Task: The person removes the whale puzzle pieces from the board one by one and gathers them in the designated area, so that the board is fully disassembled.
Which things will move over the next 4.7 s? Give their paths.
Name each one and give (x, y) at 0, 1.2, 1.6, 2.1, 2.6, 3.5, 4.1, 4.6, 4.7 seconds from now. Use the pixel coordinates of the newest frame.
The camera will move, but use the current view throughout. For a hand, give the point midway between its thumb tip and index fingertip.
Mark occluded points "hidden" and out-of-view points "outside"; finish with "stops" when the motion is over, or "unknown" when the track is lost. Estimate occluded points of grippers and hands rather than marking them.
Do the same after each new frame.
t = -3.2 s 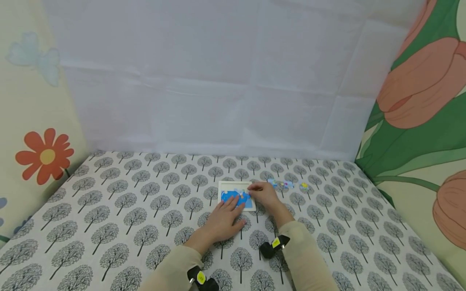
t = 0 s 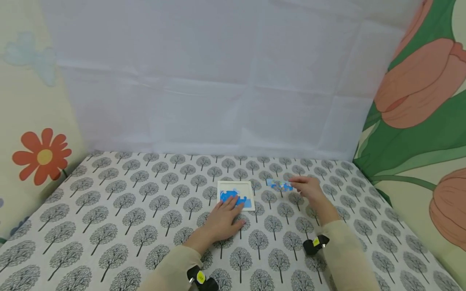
blue and lavender puzzle piece: (287, 187) (309, 196) stops
right hand: (274, 181) (296, 190) (295, 191) (295, 192) (294, 192) (293, 184) (272, 175) (251, 176) (247, 177)

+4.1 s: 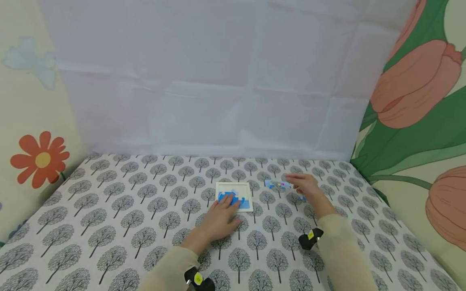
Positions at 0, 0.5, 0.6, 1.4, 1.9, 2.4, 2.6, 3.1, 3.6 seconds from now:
right hand: (270, 176) (250, 177) (245, 178) (224, 187) (222, 191) stops

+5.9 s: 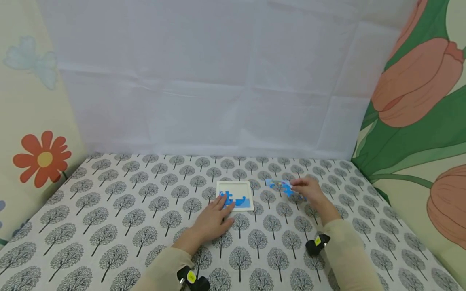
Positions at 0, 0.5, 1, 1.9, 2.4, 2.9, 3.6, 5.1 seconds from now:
right hand: (275, 184) (277, 188) (277, 190) (277, 189) (274, 185) (255, 180) (224, 181) (214, 191)

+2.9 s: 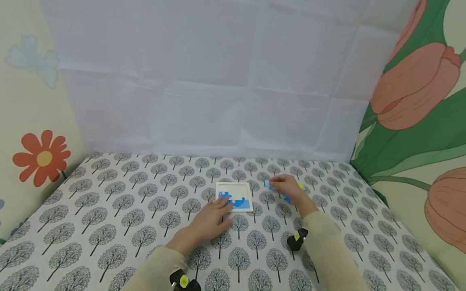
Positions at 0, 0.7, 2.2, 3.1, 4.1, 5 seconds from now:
blue whale-head puzzle piece: (224, 195) (224, 195) (224, 196) (224, 197) (225, 196) (242, 189)
right hand: (254, 181) (224, 182) (213, 191) (213, 192) (214, 192) (232, 186)

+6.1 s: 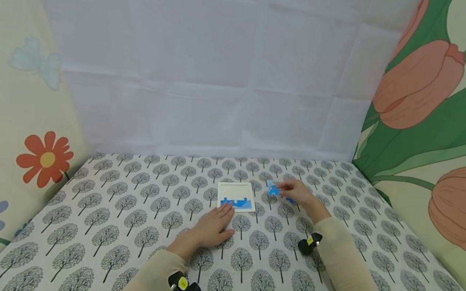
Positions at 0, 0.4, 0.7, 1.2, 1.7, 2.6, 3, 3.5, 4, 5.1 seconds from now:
right hand: (262, 189) (264, 192) (263, 193) (263, 193) (262, 193) (258, 189) (244, 191) (233, 197) stops

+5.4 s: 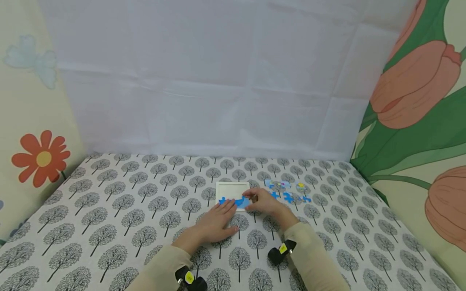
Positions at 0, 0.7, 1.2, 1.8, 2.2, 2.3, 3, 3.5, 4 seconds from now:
two-tone blue corner puzzle piece: (245, 202) (246, 200) (253, 195) (270, 193) (285, 194) (289, 194) (309, 203) (312, 210) (312, 212)
right hand: (228, 200) (230, 199) (238, 192) (254, 191) (269, 192) (273, 192) (293, 199) (295, 206) (294, 208)

